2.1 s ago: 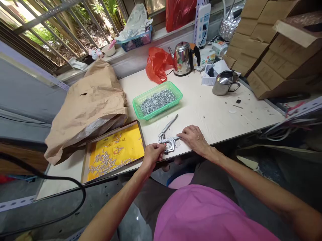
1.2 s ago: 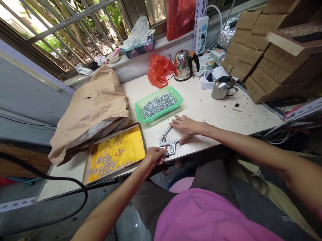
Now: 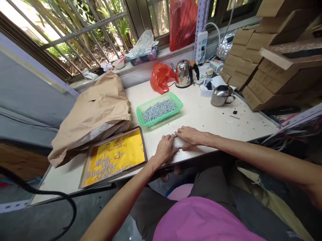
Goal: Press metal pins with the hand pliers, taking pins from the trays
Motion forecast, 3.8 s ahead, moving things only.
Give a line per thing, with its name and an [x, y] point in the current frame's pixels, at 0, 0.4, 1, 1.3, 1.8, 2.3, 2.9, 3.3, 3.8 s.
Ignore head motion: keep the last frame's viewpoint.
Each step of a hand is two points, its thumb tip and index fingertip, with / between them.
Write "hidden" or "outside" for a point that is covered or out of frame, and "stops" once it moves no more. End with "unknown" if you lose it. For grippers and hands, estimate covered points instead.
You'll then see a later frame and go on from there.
silver metal hand pliers: [174, 139] [178, 139] [171, 141] [169, 146] [169, 148] [168, 149] [171, 147] stops
left hand: [178, 148]/[176, 135] [179, 146]/[178, 139] [184, 151]/[185, 144] [193, 156]/[191, 147] [168, 165]/[171, 160] [140, 145]/[142, 147] [163, 149]/[160, 151] [166, 153]/[163, 158] [167, 156]/[164, 158]
right hand: [183, 148]/[178, 136] [184, 145]/[181, 139] [182, 136]/[181, 134] [174, 133]/[173, 134] [155, 144]/[156, 146] [166, 128]/[163, 127] [183, 148]/[181, 149] stops

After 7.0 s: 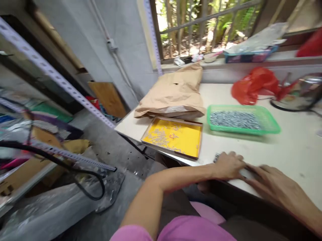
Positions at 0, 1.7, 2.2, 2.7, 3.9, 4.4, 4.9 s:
silver metal hand pliers: [243, 170] [226, 161] stops
left hand: [249, 178]/[242, 168] [193, 142]/[192, 144] [193, 147]/[194, 148] [201, 144]/[202, 146] [222, 162]/[216, 165] [225, 166]/[213, 166] [227, 168]/[215, 166]
right hand: [247, 179]/[242, 166] [264, 118]/[265, 114] unknown

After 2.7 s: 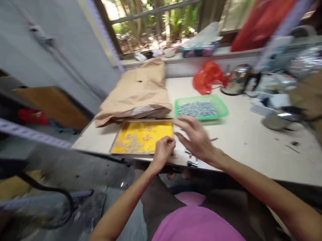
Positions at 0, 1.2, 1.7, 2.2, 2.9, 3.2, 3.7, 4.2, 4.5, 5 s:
silver metal hand pliers: [194, 158] [200, 152] [200, 151] [201, 151] [199, 151] [199, 151] [202, 150] [207, 146] [207, 145] [203, 141]
left hand: [176, 144]/[177, 144] [196, 155]/[192, 159] [199, 158]/[189, 161] [201, 160]/[191, 161] [201, 160]/[191, 161] [201, 159]/[191, 161] [202, 159]/[193, 161] [206, 155]/[209, 143] [208, 153]/[207, 141] [211, 140]/[204, 141]

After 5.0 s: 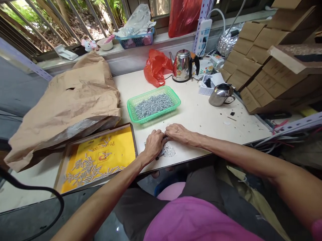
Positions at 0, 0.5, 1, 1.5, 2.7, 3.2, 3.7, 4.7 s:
silver metal hand pliers: [165, 139] [157, 143] [160, 148] [158, 152] [162, 149] [162, 150] stops
left hand: [169, 137]/[165, 139] [171, 152]/[175, 147] [178, 162]/[178, 155] [122, 157]/[127, 154] [157, 154]/[154, 159] [161, 157]/[154, 167] [160, 159]/[155, 166] [162, 161]/[157, 168]
right hand: [165, 139]/[168, 137] [168, 135]/[168, 133] [151, 156]/[154, 157] [140, 110]/[139, 109] [174, 150]/[173, 150] [175, 150]/[172, 151] [175, 150]/[172, 150] [175, 153]/[163, 134]

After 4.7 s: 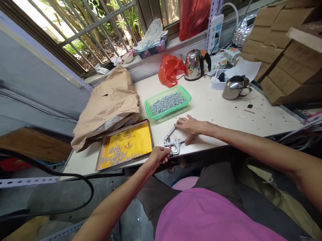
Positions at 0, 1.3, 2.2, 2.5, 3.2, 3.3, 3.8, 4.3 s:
silver metal hand pliers: [175, 143] [182, 142] [183, 144] [180, 138] [171, 140] [172, 141] [170, 144] [170, 147]
left hand: [174, 149]/[169, 155] [185, 149]/[179, 140] [186, 148]/[182, 145] [184, 145]/[179, 138] [199, 154]/[192, 141] [199, 158]/[192, 143] [185, 172]/[184, 166] [127, 150]/[131, 151]
right hand: [186, 144]/[175, 127] [188, 143]/[183, 138] [187, 146]/[193, 148] [185, 143]/[183, 136] [175, 127]/[175, 127] [173, 130]/[172, 130] [167, 151]/[169, 152] [154, 128]/[154, 130]

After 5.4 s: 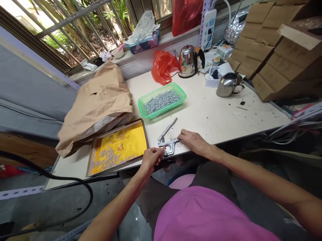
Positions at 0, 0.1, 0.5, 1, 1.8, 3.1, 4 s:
silver metal hand pliers: [170, 142] [169, 142] [170, 141] [169, 143] [170, 141] [175, 135] [168, 144]
left hand: [166, 148]/[162, 155] [166, 148]/[162, 155] [168, 149]/[162, 155] [166, 150]/[163, 155] [169, 149]/[164, 154] [176, 143]/[175, 131] [180, 149]/[181, 146]
right hand: [182, 139]/[180, 141] [182, 140]/[180, 141] [183, 141]/[181, 141] [175, 125]/[172, 125] [175, 131]/[176, 126] [182, 143]/[178, 133] [181, 134]/[180, 133]

